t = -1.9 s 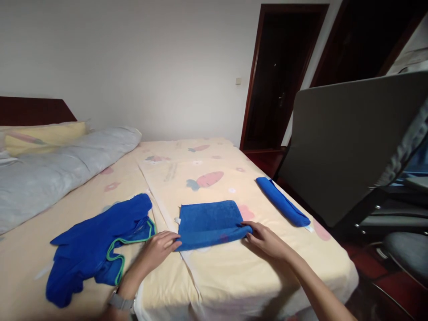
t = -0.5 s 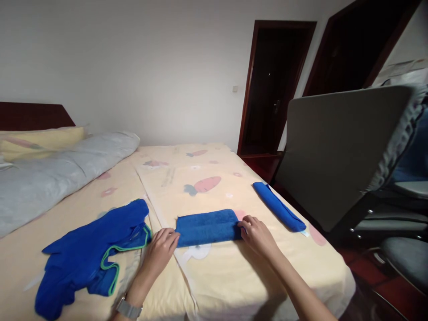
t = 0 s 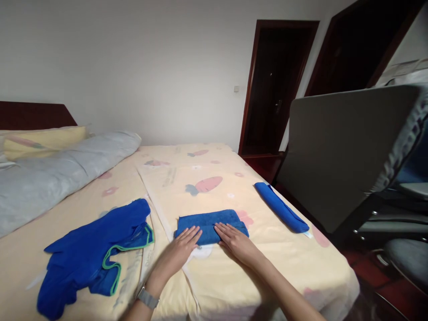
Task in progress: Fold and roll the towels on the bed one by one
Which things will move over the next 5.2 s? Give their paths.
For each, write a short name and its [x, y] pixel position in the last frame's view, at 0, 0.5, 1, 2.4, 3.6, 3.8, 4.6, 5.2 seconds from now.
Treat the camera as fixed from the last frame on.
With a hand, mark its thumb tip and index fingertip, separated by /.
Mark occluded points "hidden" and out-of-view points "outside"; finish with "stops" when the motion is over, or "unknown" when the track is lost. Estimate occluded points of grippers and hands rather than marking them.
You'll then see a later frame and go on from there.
lighter blue folded towel: [210, 226] [209, 227] [210, 227] [207, 215] [205, 215] [204, 215] [211, 228] [214, 229]
left hand: [196, 246]/[205, 231] [182, 248]/[194, 236] [178, 244]/[184, 233] [195, 225]/[200, 214] [179, 225]/[185, 216] [179, 222]/[184, 217] [183, 234]/[182, 219] [185, 239]/[185, 232]
right hand: [222, 240]/[213, 228] [241, 238]/[232, 226] [247, 237]/[236, 223] [211, 222]/[206, 211] [235, 219]/[225, 208] [235, 216]/[226, 208] [238, 228]/[234, 216] [244, 219]/[239, 217]

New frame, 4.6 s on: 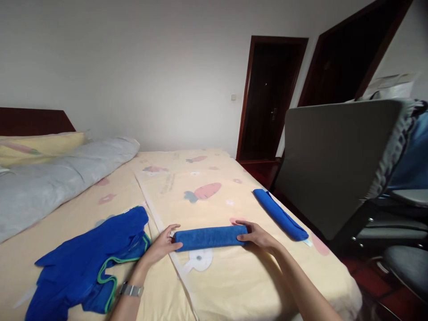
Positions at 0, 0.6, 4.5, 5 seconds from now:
left hand: [183, 244]/[181, 228] [185, 249]/[184, 242] [190, 245]/[190, 246] [149, 245]/[152, 240]
right hand: [238, 237]/[233, 224] [244, 228]/[239, 226] unknown

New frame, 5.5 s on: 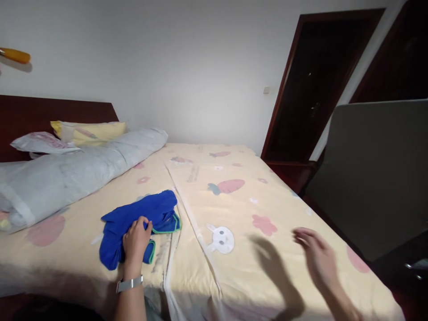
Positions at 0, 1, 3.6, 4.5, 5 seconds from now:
long royal blue towel: [134, 219] [185, 234] [240, 128] [229, 215] [228, 212]
left hand: [149, 221]/[147, 221] [243, 261]/[248, 263] [212, 17]/[207, 32] [199, 256]/[198, 254] [199, 240]/[200, 240]
right hand: [300, 232]/[297, 233] [220, 239]/[220, 254] [346, 14]/[341, 32] [276, 257]/[276, 265] [263, 236]/[264, 245]

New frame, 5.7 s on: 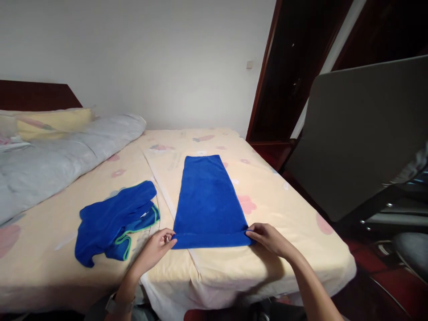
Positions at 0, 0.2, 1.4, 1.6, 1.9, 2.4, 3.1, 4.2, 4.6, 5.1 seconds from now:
left hand: [175, 239]/[176, 237] [176, 239]/[177, 239] [174, 238]/[178, 242] [176, 241]/[178, 243] [167, 251]/[178, 243] [170, 233]/[175, 234] [177, 225]/[178, 218] [174, 227]/[176, 220] [174, 228]/[177, 226] [172, 238]/[182, 228]
right hand: [247, 231]/[249, 238] [245, 229]/[246, 234] [248, 233]/[249, 235] [248, 234]/[251, 235] [245, 245]/[241, 238] [247, 232]/[240, 231] [244, 219]/[243, 214] [245, 224]/[242, 224] [246, 225]/[242, 226] [248, 238]/[234, 226]

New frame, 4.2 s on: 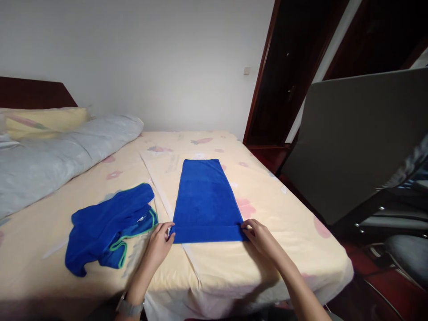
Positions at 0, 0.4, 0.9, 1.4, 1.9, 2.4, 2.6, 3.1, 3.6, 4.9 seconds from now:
left hand: [172, 232]/[174, 225] [172, 233]/[176, 231] [170, 243]/[181, 233] [172, 224]/[174, 220] [175, 215]/[173, 223] [176, 217]/[175, 219] [176, 216]/[174, 217] unknown
right hand: [245, 228]/[242, 228] [246, 229]/[241, 230] [249, 242]/[233, 230] [243, 219]/[238, 214] [240, 215]/[237, 213] [238, 214]/[237, 215] [237, 215]/[239, 219] [243, 214]/[246, 215] [248, 232]/[250, 234] [243, 216]/[242, 213]

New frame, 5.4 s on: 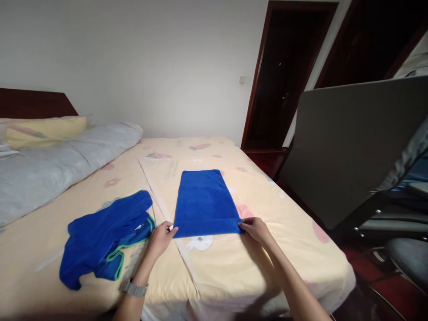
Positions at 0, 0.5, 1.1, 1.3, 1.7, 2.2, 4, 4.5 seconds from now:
long royal blue towel: [205, 204] [205, 203] [206, 216] stops
left hand: [177, 227]/[174, 229] [176, 221]/[171, 221] [176, 243]/[171, 242] [174, 244]/[174, 241] [200, 256]/[209, 239] [178, 258]/[190, 244] [175, 236]/[168, 235] [190, 245]/[197, 235]
right hand: [240, 223]/[239, 227] [240, 216]/[243, 216] [249, 234]/[246, 234] [249, 235]/[245, 231] [216, 251]/[207, 236] [242, 249]/[231, 233] [247, 232]/[246, 227] [223, 241]/[217, 228]

